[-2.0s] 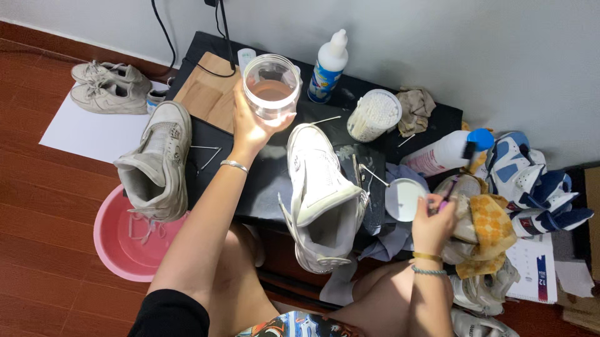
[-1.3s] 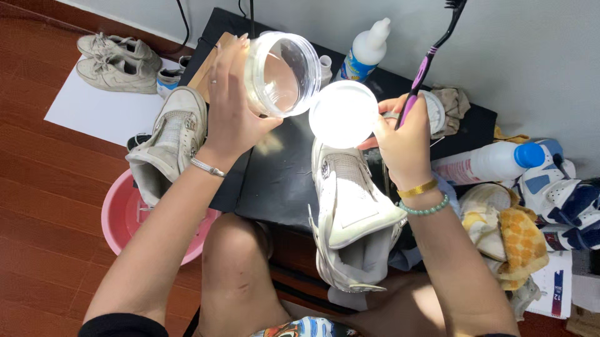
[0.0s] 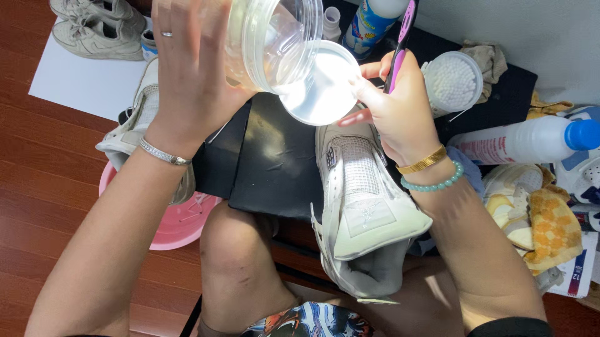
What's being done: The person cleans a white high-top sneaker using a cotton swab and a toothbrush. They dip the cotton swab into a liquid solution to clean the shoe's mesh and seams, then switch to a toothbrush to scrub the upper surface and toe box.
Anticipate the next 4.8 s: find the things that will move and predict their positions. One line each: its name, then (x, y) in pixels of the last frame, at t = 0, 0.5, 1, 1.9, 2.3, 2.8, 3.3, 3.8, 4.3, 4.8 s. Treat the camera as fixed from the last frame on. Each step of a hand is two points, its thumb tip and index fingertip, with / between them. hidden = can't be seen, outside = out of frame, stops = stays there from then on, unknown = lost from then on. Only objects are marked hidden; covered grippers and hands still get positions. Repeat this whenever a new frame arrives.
clear plastic jar: (272, 42) (267, 41) (260, 40) (216, 26) (215, 29) (244, 62) stops
white round lid: (320, 82) (320, 80) (319, 83) (410, 126) (423, 143) (463, 172) (447, 189) (392, 167) (384, 168) (384, 168)
purple and black toothbrush: (402, 42) (399, 40) (396, 41) (515, 73) (544, 90) (593, 170) (534, 206) (470, 159) (470, 152) (426, 198)
white high-top sneaker: (363, 208) (363, 208) (363, 208) (363, 208) (363, 208) (363, 208) (354, 188) (298, 187) (295, 186) (276, 192)
left hand: (249, 75)/(224, 4) (251, 75)/outside (255, 78)/outside (246, 51)/(181, 18) (245, 58)/(170, 32) (377, 280)/(344, 241) (388, 276)/(369, 272) (277, 254)/(256, 255) (274, 248)/(269, 238) (250, 256)/(250, 253)
right hand: (356, 80)/(376, 68) (358, 79)/(379, 68) (356, 81)/(377, 69) (445, 129)/(465, 125) (466, 148)/(477, 147) (494, 189)/(510, 194) (474, 208)/(485, 216) (413, 177)/(431, 179) (418, 183)/(436, 191) (443, 214)/(447, 206)

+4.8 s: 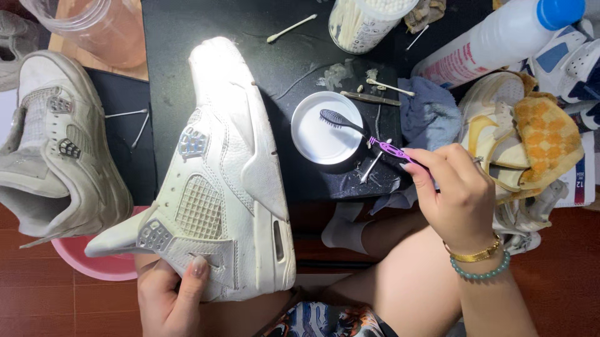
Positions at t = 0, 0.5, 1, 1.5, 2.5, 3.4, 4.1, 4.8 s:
purple and black toothbrush: (384, 147) (370, 159) (385, 149) (350, 202) (321, 159) (292, 212) (295, 216) (297, 160)
white high-top sneaker: (220, 183) (226, 172) (228, 174) (244, 175) (233, 168) (228, 163) stops
left hand: (200, 261)/(204, 256) (203, 258)/(205, 246) (204, 255)/(205, 251) (203, 263)/(211, 250) (174, 214)/(157, 211) (166, 199)/(150, 209) (159, 199)/(151, 215) (165, 199)/(155, 212)
right hand: (407, 161)/(409, 150) (397, 173)/(392, 161) (421, 161)/(402, 171) (384, 216)/(373, 195) (355, 191)/(335, 169) (345, 224)/(308, 211) (341, 233)/(308, 219) (341, 203)/(311, 181)

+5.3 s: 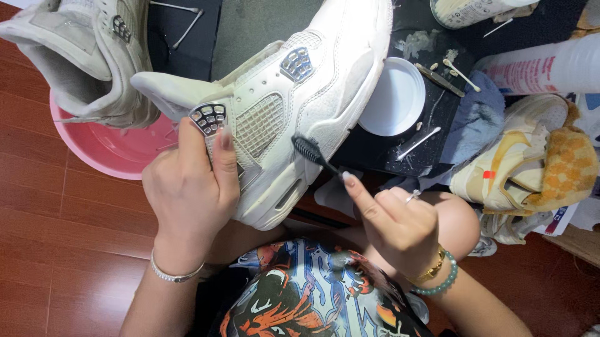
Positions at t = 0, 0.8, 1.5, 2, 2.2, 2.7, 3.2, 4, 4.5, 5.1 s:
purple and black toothbrush: (332, 168) (339, 166) (370, 104) (361, 138) (354, 130) (399, 98) (352, 148) (366, 115) (392, 110) (410, 119)
left hand: (227, 129)/(210, 141) (228, 133)/(212, 137) (221, 132)/(209, 136) (225, 137)/(209, 145) (222, 134)/(209, 139) (221, 141)/(208, 150) (224, 139)/(210, 148) (224, 137)/(210, 144) (223, 138)/(211, 142) (221, 134)/(207, 141)
right hand: (373, 193)/(353, 168) (362, 203)/(356, 166) (384, 169)/(385, 130) (401, 176)/(387, 139) (389, 183)/(378, 142) (424, 161)/(414, 118) (404, 192)/(384, 138) (404, 167)/(393, 130) (411, 168)/(404, 129) (415, 158)/(417, 128)

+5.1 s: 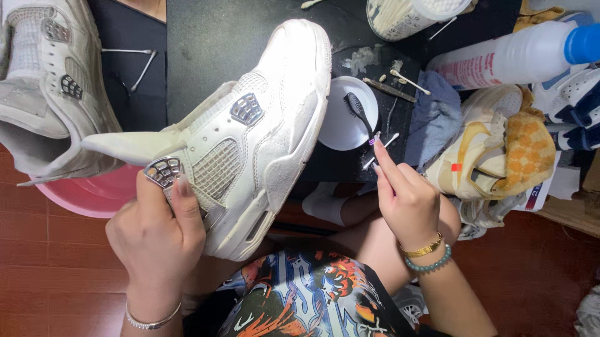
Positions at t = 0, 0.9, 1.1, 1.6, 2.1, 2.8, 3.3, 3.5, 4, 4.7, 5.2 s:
purple and black toothbrush: (369, 133) (392, 154) (357, 172) (307, 193) (332, 153) (337, 137) (343, 146) (348, 143) (347, 137) (370, 157) (363, 137)
white high-top sneaker: (239, 145) (236, 152) (242, 154) (241, 159) (243, 158) (250, 164) stops
left hand: (185, 177)/(174, 184) (186, 185)/(171, 195) (201, 195)/(179, 203) (212, 206)/(187, 208) (225, 214)/(200, 229) (230, 219)/(204, 216) (233, 224)/(202, 208) (233, 227)/(204, 204) (234, 226)/(205, 199) (232, 221)/(205, 196) (234, 227)/(208, 199)
right hand: (380, 169)/(375, 142) (414, 183)/(391, 159) (379, 216)/(373, 179) (347, 232)/(323, 198) (358, 205)/(342, 169) (386, 154)/(350, 135) (397, 148)/(358, 135) (405, 137)/(365, 128) (410, 127)/(360, 120) (448, 140)/(381, 137) (413, 127)/(372, 120)

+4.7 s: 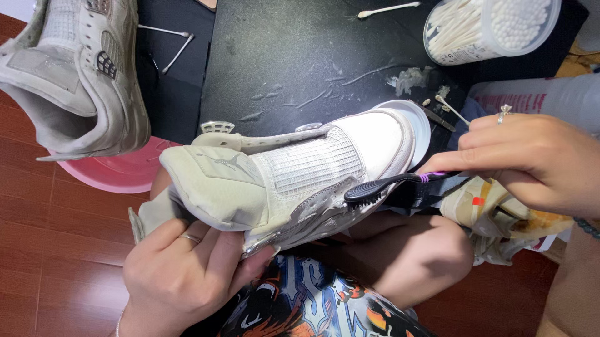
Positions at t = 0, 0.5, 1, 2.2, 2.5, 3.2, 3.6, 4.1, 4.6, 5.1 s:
purple and black toothbrush: (409, 178) (408, 158) (404, 162) (388, 163) (389, 167) (363, 182) (389, 155) (427, 169) (400, 161) (372, 182)
white high-top sneaker: (292, 182) (293, 180) (290, 180) (284, 182) (285, 182) (288, 184) (290, 186) (285, 182) (285, 174) (278, 166)
left hand: (265, 237)/(239, 207) (266, 243)/(243, 211) (266, 245)/(242, 211) (264, 244)/(237, 209) (262, 241)/(237, 206) (265, 243)/(240, 207) (265, 240)/(238, 208) (257, 240)/(232, 215) (255, 231)/(226, 229) (246, 207)/(216, 219)
right hand: (498, 174)/(426, 160) (466, 157)/(425, 143) (482, 162)/(426, 145) (443, 133)/(410, 137) (433, 139)/(402, 143) (427, 145)/(381, 157) (468, 134)/(407, 137) (482, 195)/(448, 159) (407, 218)/(407, 182) (377, 233)/(379, 202)

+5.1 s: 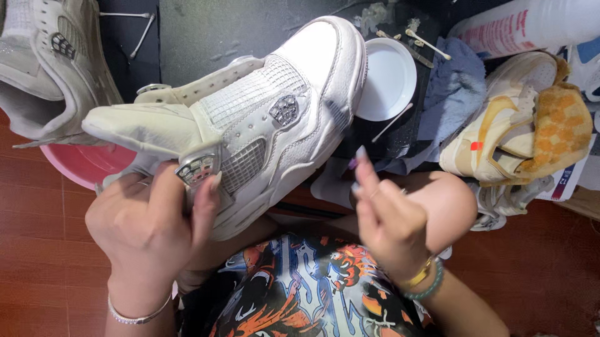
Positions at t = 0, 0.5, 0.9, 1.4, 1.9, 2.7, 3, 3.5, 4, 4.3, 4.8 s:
purple and black toothbrush: (349, 142) (267, 211) (301, 186) (328, 156) (388, 132) (407, 129) (393, 133) (400, 157) (356, 143) (340, 156) (331, 119)
white high-top sneaker: (244, 129) (250, 121) (247, 122) (243, 128) (230, 122) (232, 132) (224, 130) (229, 143) (234, 145) (237, 150) (238, 147)
left hand: (213, 171)/(185, 185) (190, 149)/(177, 153) (190, 151)/(178, 157) (178, 155)/(172, 156) (160, 151)/(155, 153) (212, 179)/(176, 170) (202, 176)/(169, 175) (209, 192)/(177, 183) (217, 214)/(186, 176) (221, 212)/(195, 170) (225, 209)/(203, 168)
right hand: (360, 196)/(356, 161) (326, 231)/(301, 199) (349, 210)/(333, 179) (369, 195)/(356, 160) (401, 175)/(400, 139) (424, 161)/(425, 140) (407, 164)/(407, 143) (424, 181)/(413, 171) (377, 185)/(374, 155) (374, 199)/(357, 166) (371, 180)/(351, 133)

